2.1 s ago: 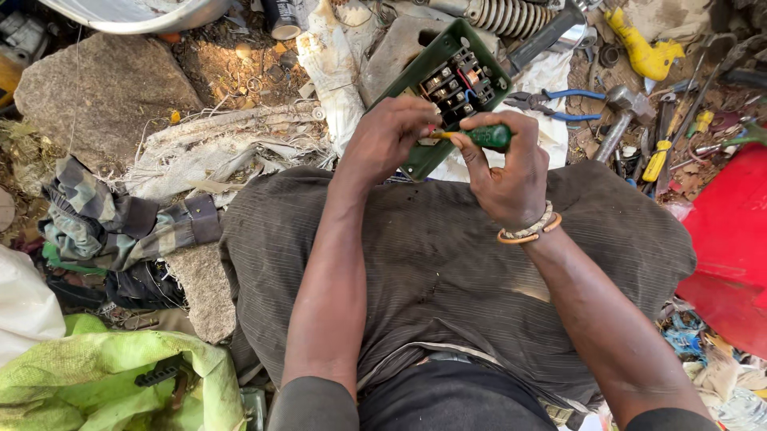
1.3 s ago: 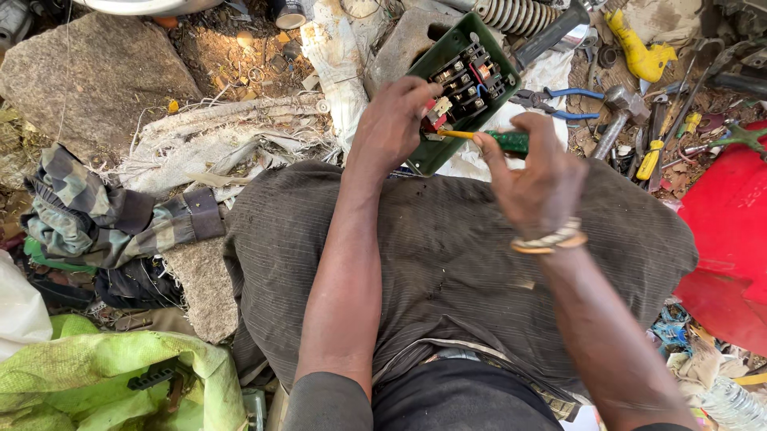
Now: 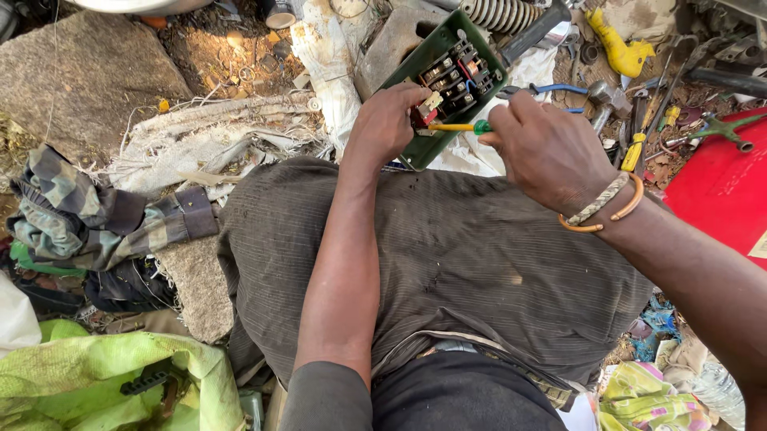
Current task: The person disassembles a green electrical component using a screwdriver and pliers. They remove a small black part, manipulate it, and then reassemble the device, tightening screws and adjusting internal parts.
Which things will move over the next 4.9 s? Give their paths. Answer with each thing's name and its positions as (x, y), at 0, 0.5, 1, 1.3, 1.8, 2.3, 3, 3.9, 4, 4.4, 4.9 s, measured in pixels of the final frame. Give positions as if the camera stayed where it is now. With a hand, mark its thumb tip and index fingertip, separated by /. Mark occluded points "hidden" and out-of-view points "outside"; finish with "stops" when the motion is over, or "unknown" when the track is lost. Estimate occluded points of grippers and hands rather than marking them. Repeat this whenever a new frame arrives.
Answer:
screwdriver with green handle and yellow shaft: (479, 127) (496, 138) (521, 166) (524, 170) (493, 177) (520, 182) (482, 116) (479, 112) (477, 111) (473, 110) (463, 106)
green metal switch box housing: (441, 87) (444, 90) (439, 79) (436, 55) (421, 47) (423, 49) (414, 64) stops
black switch mechanism with red button: (448, 84) (450, 86) (448, 73) (419, 60) (411, 56) (399, 52) (413, 54) stops
left hand: (402, 112)/(425, 90) (402, 113)/(424, 83) (432, 120)/(421, 87) (438, 99)/(407, 97) (439, 99)/(408, 75) (431, 96)/(400, 82) (429, 112)/(435, 100) (426, 114)/(432, 108) (428, 113)/(432, 107) (425, 112)/(433, 107) (418, 112)/(436, 99)
right hand: (499, 140)/(506, 128) (507, 147)/(530, 144) (540, 179)/(552, 177) (543, 197)/(546, 193) (513, 206)/(505, 203) (528, 220)/(527, 210) (499, 123)/(516, 123) (487, 125)/(499, 104) (483, 125)/(496, 106) (479, 117)/(500, 106) (486, 125)/(488, 101)

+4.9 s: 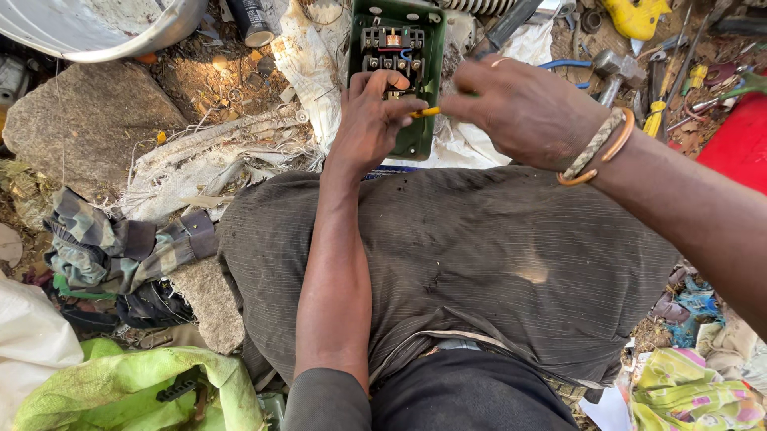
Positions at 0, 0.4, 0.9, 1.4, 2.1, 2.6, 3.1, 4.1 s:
left hand: (406, 117)/(422, 103) (393, 116)/(396, 82) (380, 118)/(394, 79) (382, 120)/(394, 81) (396, 114)/(419, 107) stops
right hand: (465, 127)/(465, 101) (458, 100)/(474, 78) (459, 112)/(472, 99) (463, 108)/(475, 91) (461, 123)/(476, 105) (460, 122)/(474, 104) (453, 117)/(487, 104) (455, 127)/(473, 118)

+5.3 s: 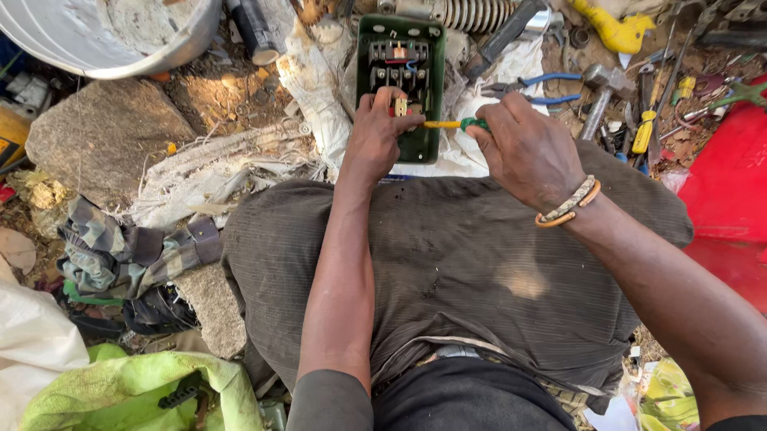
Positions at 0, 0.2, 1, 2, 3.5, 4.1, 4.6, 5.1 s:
screwdriver with green handle and yellow shaft: (459, 125) (460, 125) (459, 124) (459, 123) (491, 124) (612, 95) (467, 90) hidden
green metal switch box housing: (400, 87) (401, 86) (401, 89) (400, 91) (404, 86) (408, 90) (410, 87) (422, 104)
black switch mechanism with red button: (399, 78) (399, 77) (401, 79) (399, 80) (405, 75) (363, 60) (288, 96) (304, 83)
left hand: (395, 127)/(421, 117) (392, 129)/(422, 117) (397, 127)/(419, 117) (397, 127)/(421, 116) (402, 122)/(426, 107) (328, 84)/(321, 53) (292, 87)/(277, 75) (209, 197)/(166, 188)
right hand: (470, 133)/(487, 121) (472, 135)/(487, 123) (472, 133)/(489, 116) (473, 124)/(487, 117) (505, 121)/(521, 122) (594, 142)/(577, 130) (434, 141)/(448, 132) (485, 146)/(491, 151)

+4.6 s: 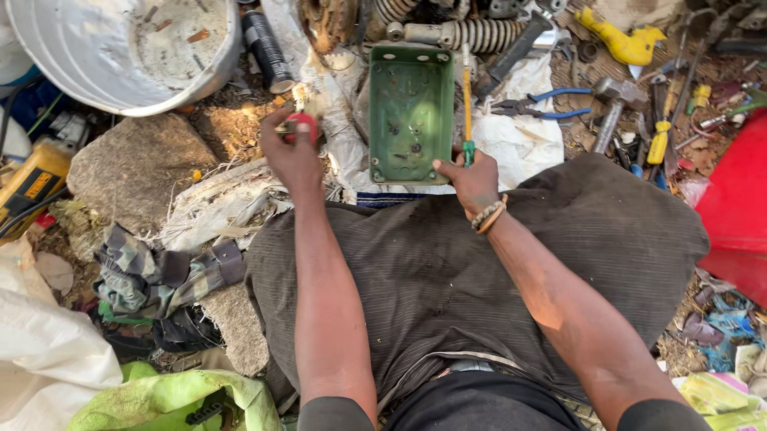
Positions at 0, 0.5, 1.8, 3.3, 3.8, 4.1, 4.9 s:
screwdriver with green handle and yellow shaft: (467, 114) hidden outside (545, 178) (561, 192) (525, 193) (498, 202)
green metal switch box housing: (411, 115) (428, 127) hidden (222, 428) stops
black switch mechanism with red button: (300, 126) (314, 114) (314, 114) (326, 122) (379, 128) (420, 103) (420, 103)
lime green woven sack: (174, 403) (174, 403) outside (175, 398) stops
left hand: (302, 120)/(289, 109) (228, 224)/(189, 217) outside (330, 130)/(319, 111) (364, 120)/(342, 129) (326, 90)/(330, 125) (329, 108)/(346, 142)
right hand: (437, 163)/(451, 153) (487, 166)/(493, 171) outside (553, 230)/(536, 219) (565, 226)/(550, 210) (533, 216)/(525, 206) (506, 224)/(500, 215)

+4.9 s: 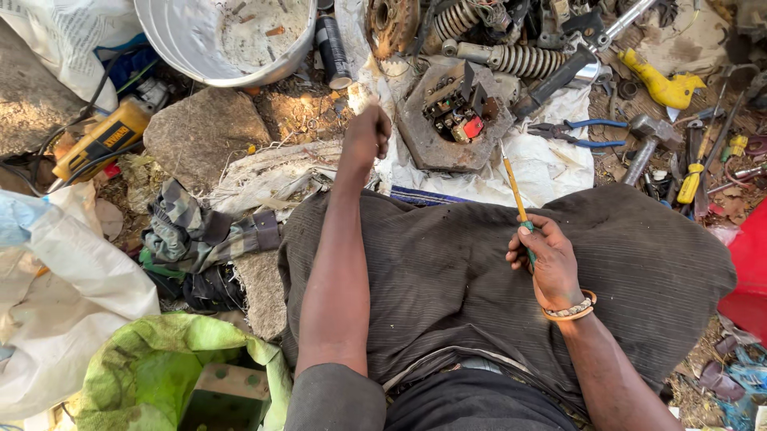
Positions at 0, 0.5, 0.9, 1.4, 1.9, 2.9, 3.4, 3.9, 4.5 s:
screwdriver with green handle and yellow shaft: (519, 206) (528, 206) (525, 197) (531, 194) (522, 190) (532, 179) (540, 174) (536, 173) (549, 161)
black switch mechanism with red button: (455, 109) (455, 109) (464, 95) (458, 101) (441, 128) (463, 116) (464, 122) stops
left hand: (370, 100)/(381, 133) (416, 113)/(382, 90) (482, 111)/(461, 58) (458, 87)/(438, 63) (437, 83)/(431, 88) (458, 131)/(466, 107) (463, 149)/(462, 132) (468, 144)/(476, 128) (465, 145)/(477, 125)
right hand: (524, 228)/(519, 220) (530, 228)/(525, 219) (527, 223)/(524, 218) (534, 222)/(530, 212) (531, 215)/(541, 197) (535, 195)/(544, 181) (547, 191)/(551, 176) (546, 193)/(548, 176) (564, 164)/(581, 156)

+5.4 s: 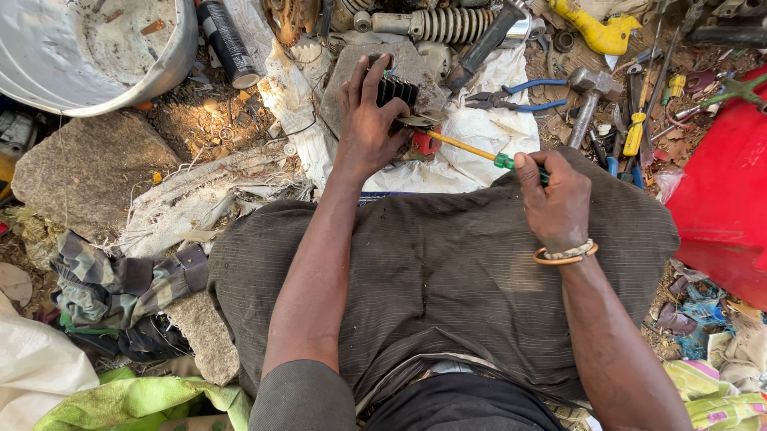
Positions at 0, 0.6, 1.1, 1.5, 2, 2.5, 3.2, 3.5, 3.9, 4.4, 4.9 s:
right hand: (516, 155)/(524, 162) (520, 150)/(532, 159) (507, 163)/(525, 158) (511, 159)/(525, 158) (507, 168)/(522, 166) (508, 161)/(522, 158) (507, 156)/(523, 154) (507, 157)/(525, 153) (508, 159)/(531, 148) (510, 154)/(527, 149) (514, 157)/(528, 158)

